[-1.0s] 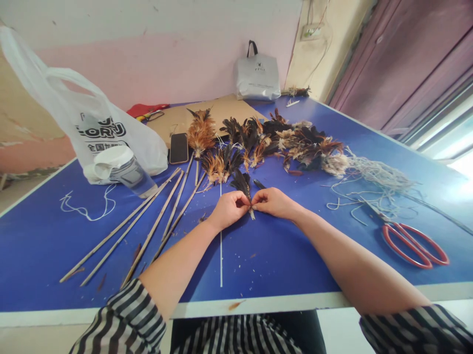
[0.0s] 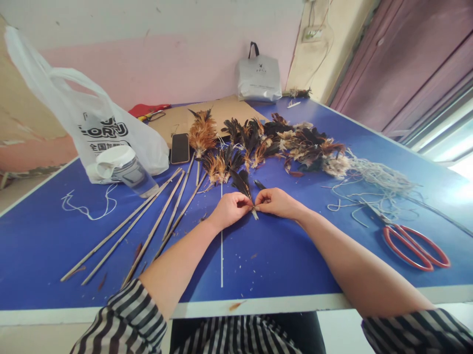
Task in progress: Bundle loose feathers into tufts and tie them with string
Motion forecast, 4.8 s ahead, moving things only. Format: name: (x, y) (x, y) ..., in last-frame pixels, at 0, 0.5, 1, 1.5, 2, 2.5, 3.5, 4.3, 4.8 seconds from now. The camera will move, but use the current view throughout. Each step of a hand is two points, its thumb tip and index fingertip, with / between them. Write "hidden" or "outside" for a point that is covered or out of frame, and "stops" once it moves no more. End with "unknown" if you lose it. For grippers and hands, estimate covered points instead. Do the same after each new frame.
dark feather tuft: (245, 186) (245, 186) (245, 186) (247, 187) (252, 187) (253, 185) (252, 186) (254, 184) (245, 163)
left hand: (253, 208)/(253, 208) (252, 207)/(251, 207) (252, 207)/(252, 208) (247, 207)/(249, 209) (247, 207)/(249, 209) (247, 203)/(249, 207) (249, 207)/(240, 213) (253, 212)/(244, 213) (236, 196)/(231, 202)
right hand: (256, 209)/(257, 208) (257, 207)/(256, 208) (257, 208)/(256, 208) (266, 210)/(262, 211) (259, 209)/(256, 212) (258, 209)/(256, 212) (257, 211)/(259, 216) (257, 211)/(259, 217) (287, 191)/(286, 195)

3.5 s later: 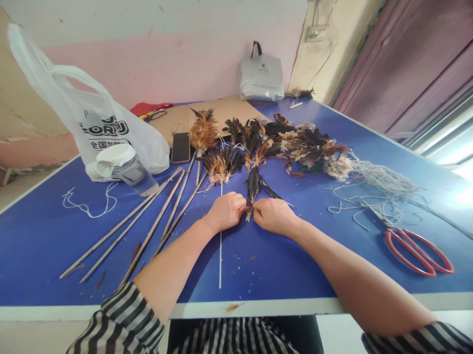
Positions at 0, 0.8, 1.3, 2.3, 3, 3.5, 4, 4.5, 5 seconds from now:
dark feather tuft: (253, 187) (255, 184) (246, 163) (233, 158) stops
long green-black feather: (269, 190) (269, 190) (269, 190) (268, 182) (242, 179) (235, 177) (229, 174) (228, 181) (223, 180)
small brown feather: hidden hidden hidden hidden hidden (285, 169) (250, 180) (249, 186) (241, 185)
left hand: (249, 207)/(240, 214) (253, 213)/(244, 213) (236, 196)/(231, 202) (268, 208)/(267, 205) (253, 201)/(251, 201) (252, 200)/(250, 201) (252, 198)/(250, 200) (255, 202)/(255, 205) (248, 198)/(248, 197)
right hand: (257, 212)/(259, 217) (257, 212)/(259, 218) (288, 192)/(286, 196) (268, 189)/(268, 193) (293, 170)/(294, 172) (286, 174)/(289, 176) (254, 193)/(256, 197) (253, 199)/(253, 201) (251, 205)/(254, 202)

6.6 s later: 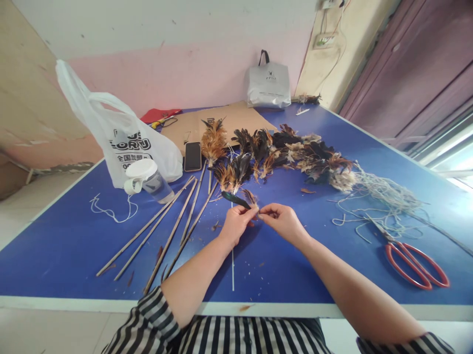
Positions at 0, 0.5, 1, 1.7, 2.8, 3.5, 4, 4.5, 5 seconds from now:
long green-black feather: (236, 200) (239, 196) (240, 191) (250, 192) (249, 189) (270, 195) (264, 213) (277, 197) (276, 196)
brown and black feather duster: (214, 141) (214, 141) (214, 141) (214, 141) (214, 141) (212, 143) (220, 137) (227, 98) (231, 93)
left hand: (259, 209)/(259, 211) (261, 212)/(263, 209) (257, 208)/(257, 209) (260, 210)/(260, 214) (260, 209)/(257, 215) (259, 208)/(258, 213) (262, 224)/(261, 226) stops
right hand: (259, 216)/(260, 215) (263, 211)/(264, 217) (258, 219)/(258, 219) (266, 212)/(266, 212) (263, 181)/(256, 182) (206, 187)/(210, 185) (221, 179)/(223, 182) (235, 193)/(232, 191) (234, 200)/(229, 198)

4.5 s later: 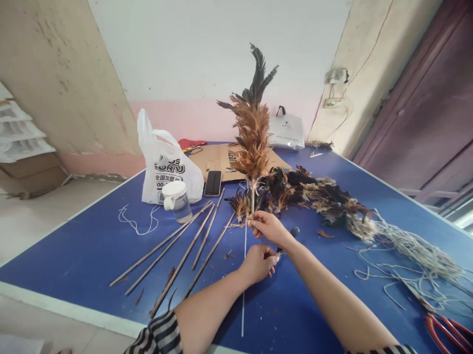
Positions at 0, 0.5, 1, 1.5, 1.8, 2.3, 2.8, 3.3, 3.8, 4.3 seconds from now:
long green-black feather: (293, 234) (292, 232) (283, 246) (283, 246) (282, 247) (281, 248) (291, 240) stops
brown and black feather duster: (253, 141) (256, 138) (279, 137) (273, 136) (268, 135) (265, 137) (261, 140) (256, 144) (254, 147) (254, 149)
right hand: (252, 223)/(249, 220) (251, 230)/(246, 227) (263, 223)/(257, 220) (260, 223)/(255, 221) (258, 225)/(254, 223) (256, 225)/(254, 226) (254, 229)/(254, 230) (252, 231)/(256, 232) stops

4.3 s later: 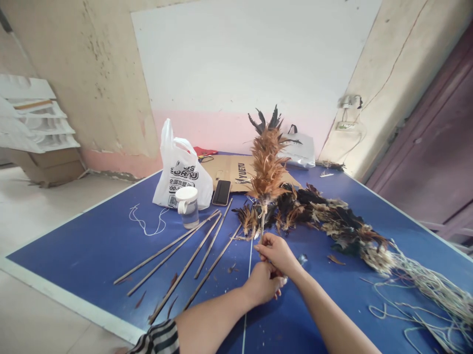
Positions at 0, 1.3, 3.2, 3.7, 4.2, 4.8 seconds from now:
long green-black feather: (302, 261) (301, 261) (299, 248) (299, 248) (299, 250) (300, 253)
brown and black feather duster: (268, 164) (266, 166) (293, 160) (298, 152) (301, 156) (298, 157)
left hand: (283, 282)/(282, 285) (283, 283)/(285, 286) (275, 257)/(272, 265) (284, 281)/(281, 283) stops
right hand: (256, 247)/(263, 249) (256, 247)/(262, 249) (263, 237)/(254, 233) (265, 232)/(254, 236) stops

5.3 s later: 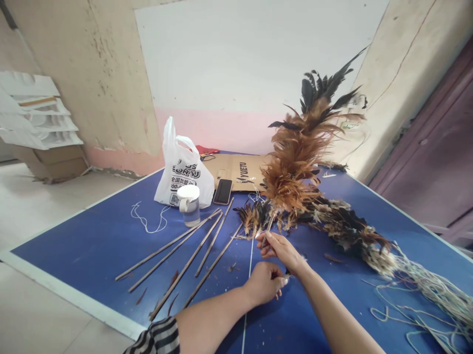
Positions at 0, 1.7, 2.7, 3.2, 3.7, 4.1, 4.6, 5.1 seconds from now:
long green-black feather: (302, 259) hidden (280, 240) (279, 239) (272, 236) (266, 236) (272, 237) (281, 240)
small brown feather: hidden hidden (284, 253) (285, 251) (278, 244) hidden hidden hidden
brown and black feather duster: (298, 159) (237, 188) (241, 189) stops
right hand: (266, 231)/(258, 240) (225, 227)/(227, 228) (336, 245)/(333, 245) (310, 227)/(314, 228) unknown

